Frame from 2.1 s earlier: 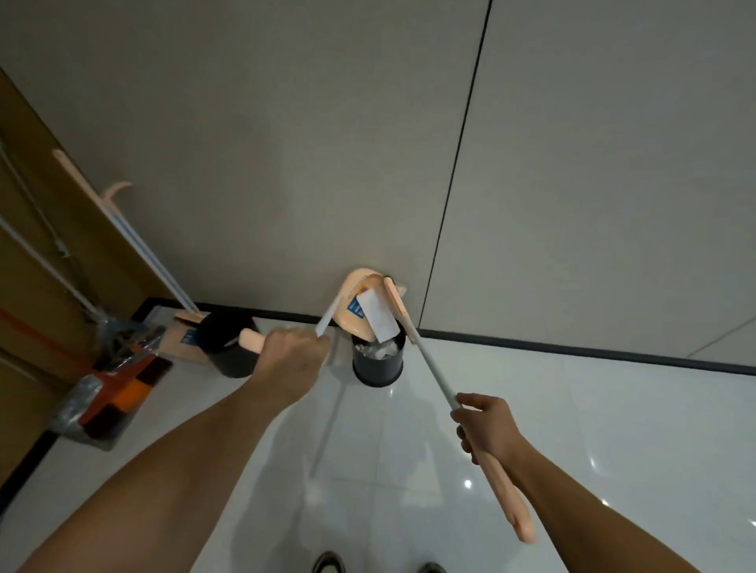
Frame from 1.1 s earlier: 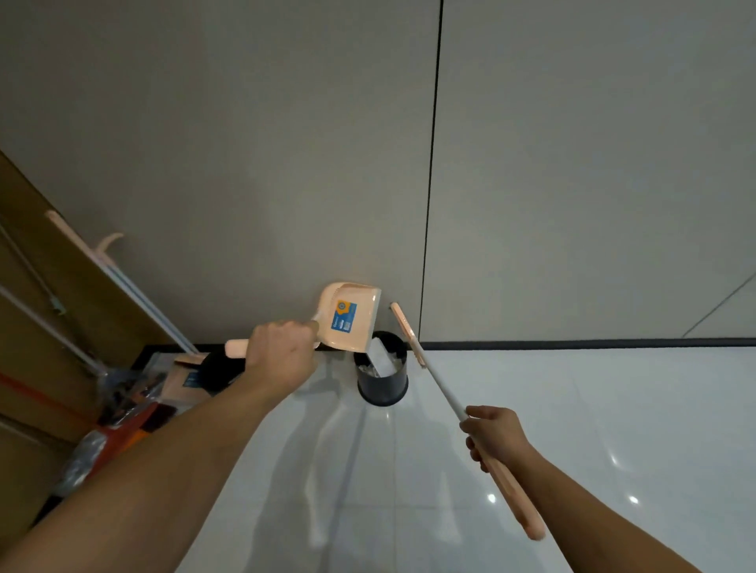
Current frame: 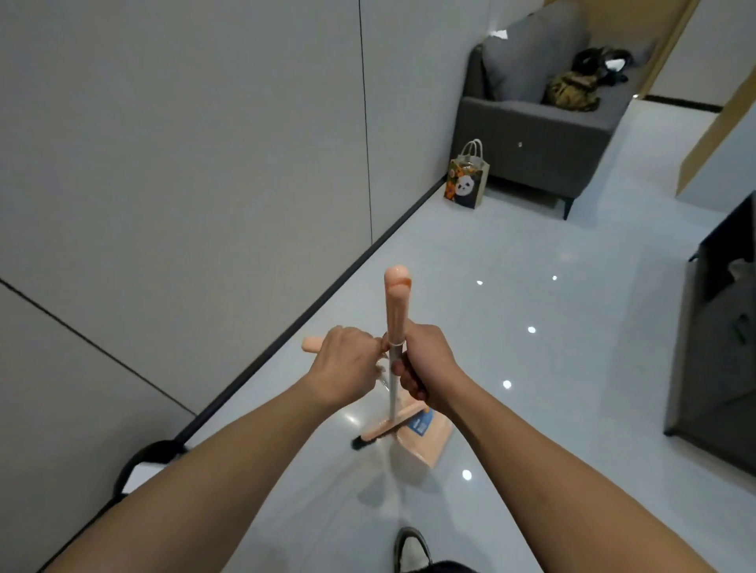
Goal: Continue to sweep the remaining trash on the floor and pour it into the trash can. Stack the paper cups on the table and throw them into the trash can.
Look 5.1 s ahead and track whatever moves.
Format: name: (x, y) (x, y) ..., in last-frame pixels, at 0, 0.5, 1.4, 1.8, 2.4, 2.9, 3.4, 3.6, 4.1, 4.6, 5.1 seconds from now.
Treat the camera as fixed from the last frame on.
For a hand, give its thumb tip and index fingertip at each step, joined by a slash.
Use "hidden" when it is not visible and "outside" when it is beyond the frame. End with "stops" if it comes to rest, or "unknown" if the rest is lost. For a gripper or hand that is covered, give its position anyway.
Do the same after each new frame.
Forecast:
peach broom with grey pole: (395, 366) (374, 296) (232, 263) (213, 256) (190, 261) hidden hidden hidden hidden hidden hidden
peach long-handled dustpan: (423, 430) (403, 359) (234, 277) (219, 278) (234, 295) (351, 267) hidden hidden hidden hidden hidden
left hand: (373, 358)/(374, 357) (393, 304)/(372, 308) (240, 265)/(233, 266) (225, 260)/(219, 262) (217, 274)/(198, 282) (444, 205)/(433, 196) (704, 206)/(710, 192) outside outside outside outside
right hand: (396, 333)/(387, 354) (376, 260)/(365, 284) (262, 220)/(256, 236) (251, 250)/(249, 262) (260, 273)/(263, 278) (462, 221)/(476, 221) (728, 224)/outside outside outside outside outside

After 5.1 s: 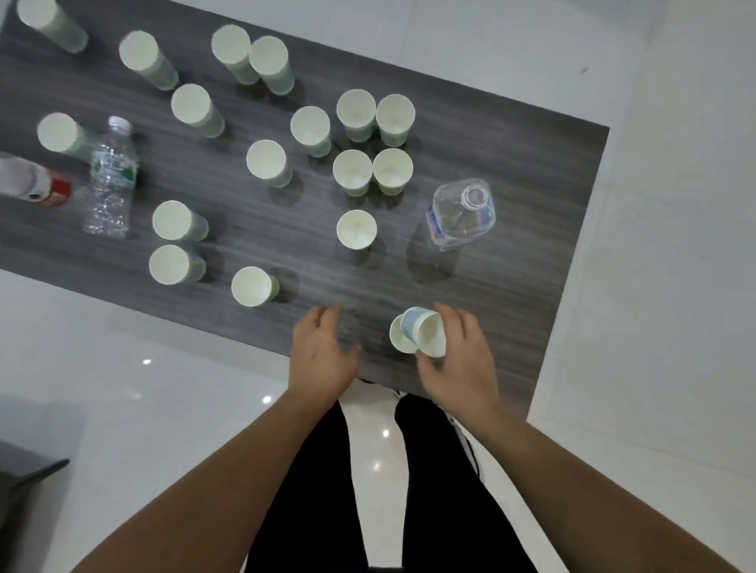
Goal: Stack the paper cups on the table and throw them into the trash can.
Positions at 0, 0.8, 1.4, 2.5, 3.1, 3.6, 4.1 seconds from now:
white and blue paper cup: (426, 331) (405, 344) (393, 358) (200, 217) (196, 224) (354, 160) (347, 195)
white and blue paper cup: (254, 286) (261, 291) (341, 223) (158, 260) (194, 278) (236, 158) (286, 184)
left hand: (354, 344)/(338, 304) (258, 309)/(252, 269) (349, 238)/(346, 185) (141, 260)/(98, 234) (168, 286)/(156, 253) (215, 159)/(193, 110) (285, 189)/(268, 141)
right hand: (423, 354)/(436, 306) (401, 370)/(413, 339) (381, 367)/(404, 333) (143, 235)/(177, 192) (158, 236)/(175, 200) (307, 150)/(358, 124) (326, 199)/(351, 157)

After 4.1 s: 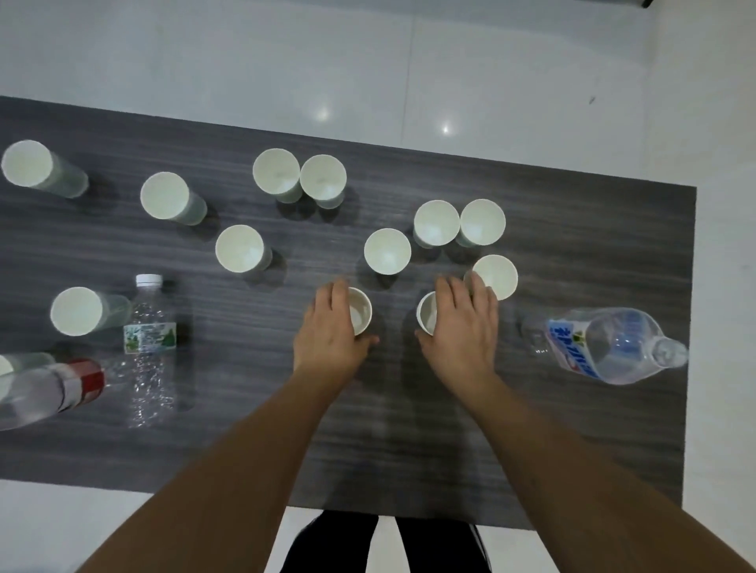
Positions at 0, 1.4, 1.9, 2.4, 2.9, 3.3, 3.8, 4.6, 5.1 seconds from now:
white and blue paper cup: (431, 313) (509, 222) (480, 253) (478, 288) (345, 174) (322, 194) (265, 164) (300, 351) (219, 410)
white and blue paper cup: (356, 311) (408, 255) (434, 218) (441, 272) (215, 222) (239, 256) (121, 176) (242, 374) (65, 523)
left hand: (373, 334)/(344, 281) (420, 274)/(396, 225) (450, 238)/(423, 190) (438, 288)/(433, 244) (242, 232)/(177, 188) (254, 275)/(218, 227) (154, 180)/(84, 153) (236, 401)/(231, 358) (87, 541)/(44, 502)
right hand: (421, 334)/(443, 282) (469, 220)/(538, 187) (466, 269)/(500, 226) (464, 301)/(495, 253) (307, 183)/(376, 126) (305, 213)/(332, 161) (249, 183)/(276, 123) (293, 378)/(311, 338) (210, 445)/(221, 380)

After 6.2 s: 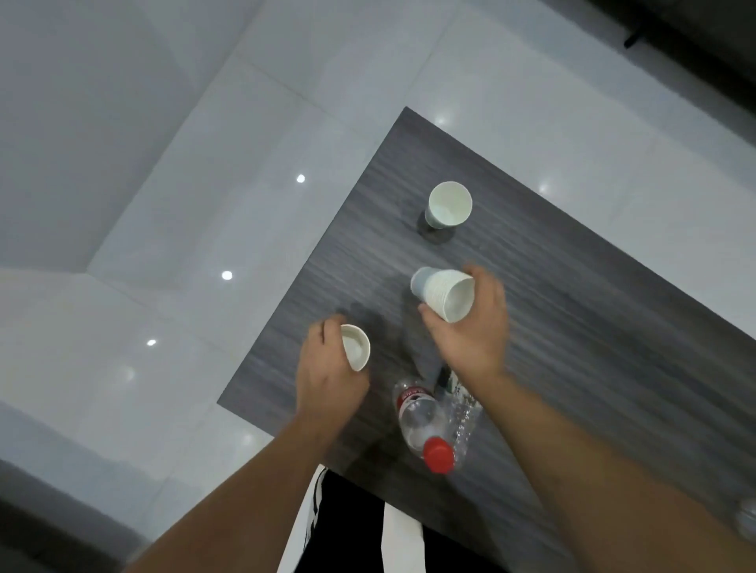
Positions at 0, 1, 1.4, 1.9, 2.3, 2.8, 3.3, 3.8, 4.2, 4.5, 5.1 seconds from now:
red-capped plastic bottle: (423, 422) (423, 422) (423, 422) (423, 422) (424, 447) outside hidden hidden outside outside outside
white and blue paper cup: (450, 294) (428, 243) (414, 329) (365, 526) (348, 549) hidden hidden hidden hidden outside outside
white and blue paper cup: (353, 347) (361, 296) hidden hidden hidden hidden hidden hidden hidden hidden hidden
left hand: (362, 369)/(344, 324) (359, 324)/(344, 283) (393, 364)/(384, 330) (414, 568)/(348, 521) outside/(334, 548) unknown
right hand: (423, 306)/(461, 269) (392, 270)/(431, 209) (385, 380)/(421, 260) (427, 503)/(466, 396) (428, 493)/(447, 448) unknown

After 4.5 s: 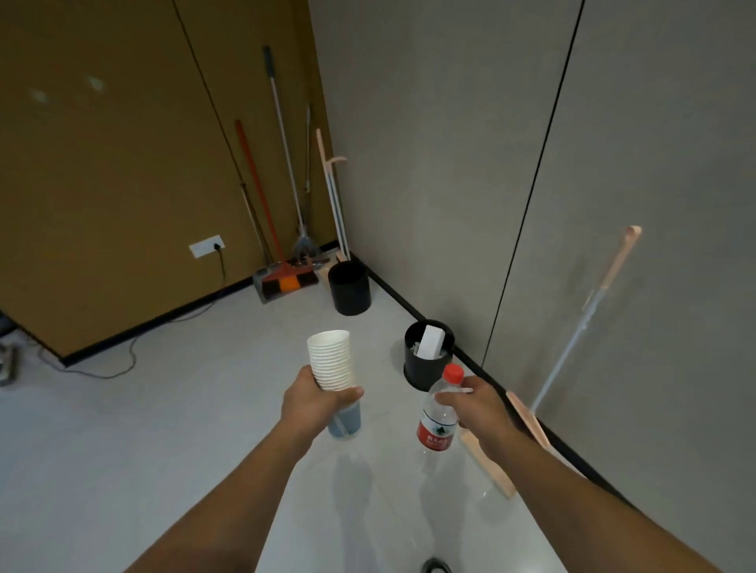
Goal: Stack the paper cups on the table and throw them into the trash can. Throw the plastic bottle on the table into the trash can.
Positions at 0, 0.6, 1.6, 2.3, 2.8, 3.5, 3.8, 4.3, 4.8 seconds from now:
red-capped plastic bottle: (439, 417) (428, 303) (440, 327) hidden hidden hidden hidden hidden hidden
white and blue paper cup: (334, 375) (375, 270) (421, 323) hidden hidden hidden hidden hidden hidden
left hand: (364, 386)/(332, 367) (388, 281)/(373, 277) (425, 327)/(411, 325) (429, 264)/(425, 258) (597, 323)/(633, 293) unknown
right hand: (437, 395)/(446, 384) (427, 292)/(438, 293) (443, 321)/(457, 324) (452, 275)/(471, 280) (579, 359)/(649, 385) unknown

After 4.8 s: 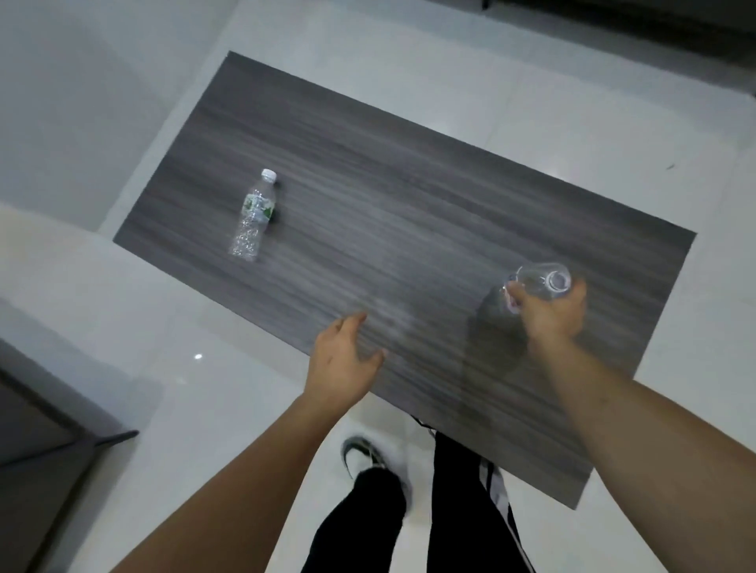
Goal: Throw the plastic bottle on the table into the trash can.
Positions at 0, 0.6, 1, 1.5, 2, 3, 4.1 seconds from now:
green-label bottle with white cap: (255, 215) (266, 217) (296, 236) (487, 268) hidden hidden outside
large blue-label plastic bottle: (534, 289) (291, 253) (292, 264) (451, 418) hidden hidden outside
left hand: (383, 346)/(361, 309) (241, 241)/(216, 221) (266, 258)/(255, 246) (389, 361)/(424, 282) unknown
right hand: (504, 280)/(560, 279) (249, 255)/(292, 229) (251, 265)/(291, 244) (392, 435)/(498, 433) unknown

